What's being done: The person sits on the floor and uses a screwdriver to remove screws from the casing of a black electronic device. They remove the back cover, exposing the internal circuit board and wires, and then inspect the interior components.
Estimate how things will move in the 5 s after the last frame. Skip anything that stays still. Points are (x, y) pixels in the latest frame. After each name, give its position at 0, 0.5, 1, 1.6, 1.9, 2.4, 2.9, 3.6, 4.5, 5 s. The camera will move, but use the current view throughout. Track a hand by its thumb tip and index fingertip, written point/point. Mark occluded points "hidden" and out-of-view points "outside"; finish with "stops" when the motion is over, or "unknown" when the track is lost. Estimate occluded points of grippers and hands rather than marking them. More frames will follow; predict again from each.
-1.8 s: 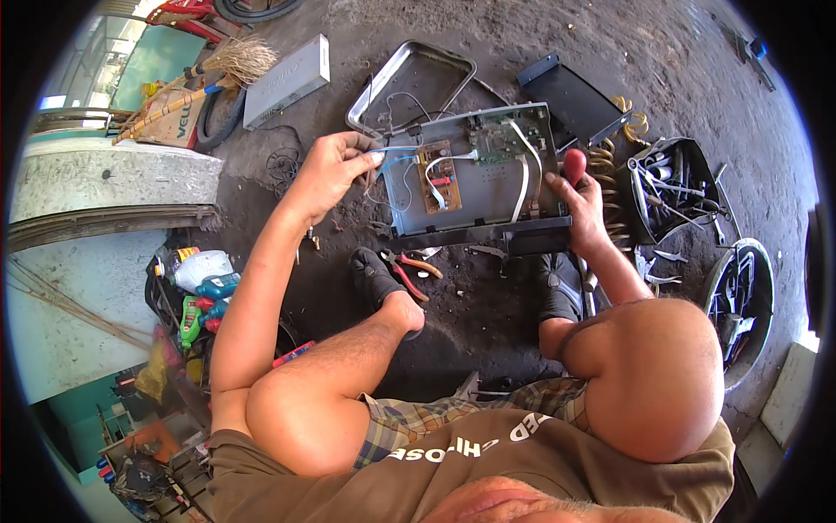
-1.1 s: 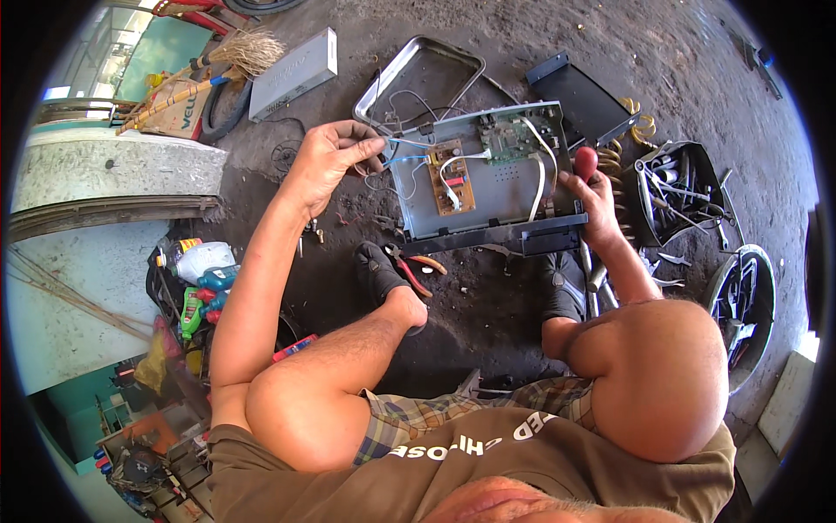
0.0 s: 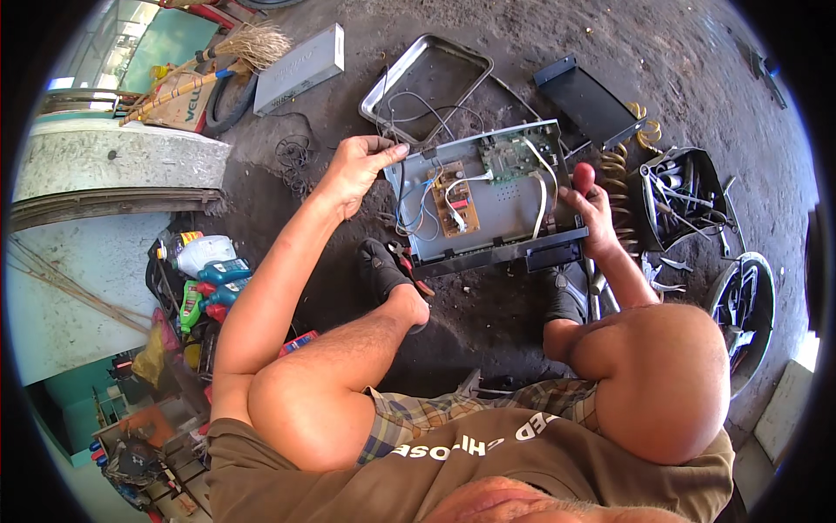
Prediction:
open electronic device chassis with circuit boards: (486, 199) (490, 198) (499, 208) (498, 211) (496, 214) (508, 191) (505, 190) (500, 191) (498, 188) (492, 189)
black power cord: (396, 137) (399, 140) (400, 157) (397, 156) (395, 153) (352, 131) (372, 168) (396, 140) (399, 121) (399, 121)
left hand: (407, 148)/(404, 155) (406, 152)/(408, 156) (408, 195)/(408, 180) (407, 199)/(405, 181) (407, 188)/(404, 178) (351, 136)/(358, 138) (380, 185)/(364, 180) (406, 149)/(403, 151) (416, 155)/(419, 145) (433, 185)/(430, 158)
right hand: (563, 191)/(557, 190) (567, 189)/(562, 188) (567, 190)/(563, 189) (566, 189)/(561, 189) (563, 190)/(559, 193) (579, 191)/(575, 190) (578, 190)/(576, 196) (575, 188)/(571, 192) (575, 188)/(569, 190) (570, 189)/(565, 189)

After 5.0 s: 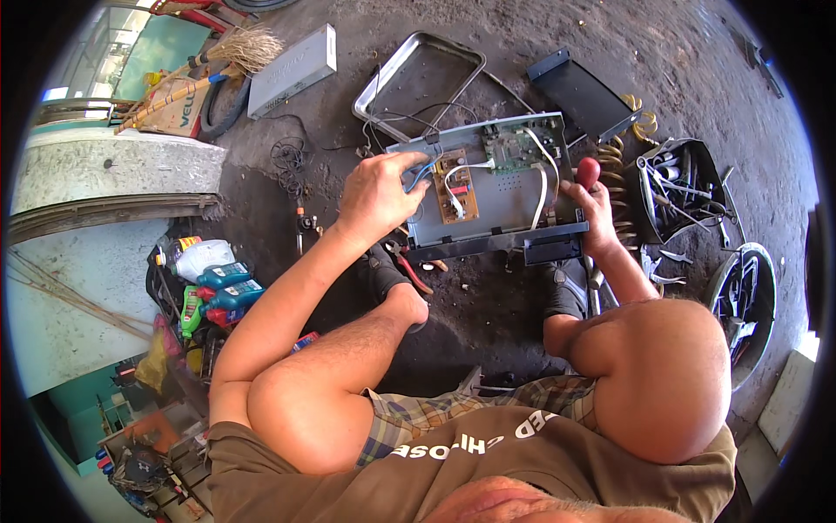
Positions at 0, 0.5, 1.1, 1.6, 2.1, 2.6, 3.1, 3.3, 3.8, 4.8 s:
open electronic device chassis with circuit boards: (486, 186) (490, 185) (484, 186) (479, 189) (480, 203) (486, 202) (476, 206) (481, 202) (490, 202) (489, 203)
red-handled screwdriver: (587, 174) (588, 171) (584, 176) (580, 179) (578, 190) (587, 193) (577, 184) (576, 184) (568, 192) (580, 193)
black power cord: (389, 120) (389, 120) (411, 134) (422, 128) (422, 151) (428, 164) (413, 160) (412, 159) (409, 162) (413, 168)
left hand: (426, 183)/(422, 156) (401, 148)/(413, 154) (413, 152)/(416, 146) (418, 148)/(414, 123) (423, 172)/(424, 155) (422, 178)/(430, 164) (425, 185)/(420, 160) (419, 183)/(415, 162) (409, 197)/(410, 178) (410, 185)/(415, 144)
right hand: (566, 183)/(560, 183) (570, 181)/(564, 185) (562, 185)/(557, 190) (557, 190)/(552, 190) (554, 200)/(550, 197) (561, 197)/(554, 189) (555, 195)/(548, 191) (556, 192)/(552, 188) (551, 199)/(547, 188) (556, 201)/(549, 188)

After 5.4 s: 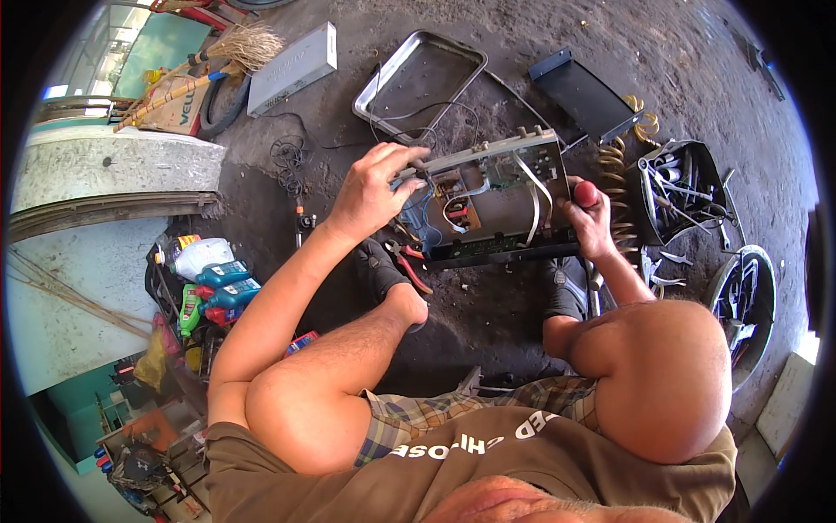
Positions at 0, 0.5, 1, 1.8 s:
open electronic device chassis with circuit boards: (490, 201) (492, 200) (507, 184) (501, 186)
red-handled screwdriver: (585, 195) (571, 189) (594, 183) (557, 164)
black power cord: (418, 162) (406, 169) (361, 155) (401, 161)
left hand: (420, 185)/(425, 159) (408, 189)/(409, 177) (355, 168)/(363, 145) (410, 180)/(409, 169)
right hand: (561, 201)/(554, 187) (552, 197)/(551, 194) (573, 193)/(571, 193) (547, 176)/(546, 178)

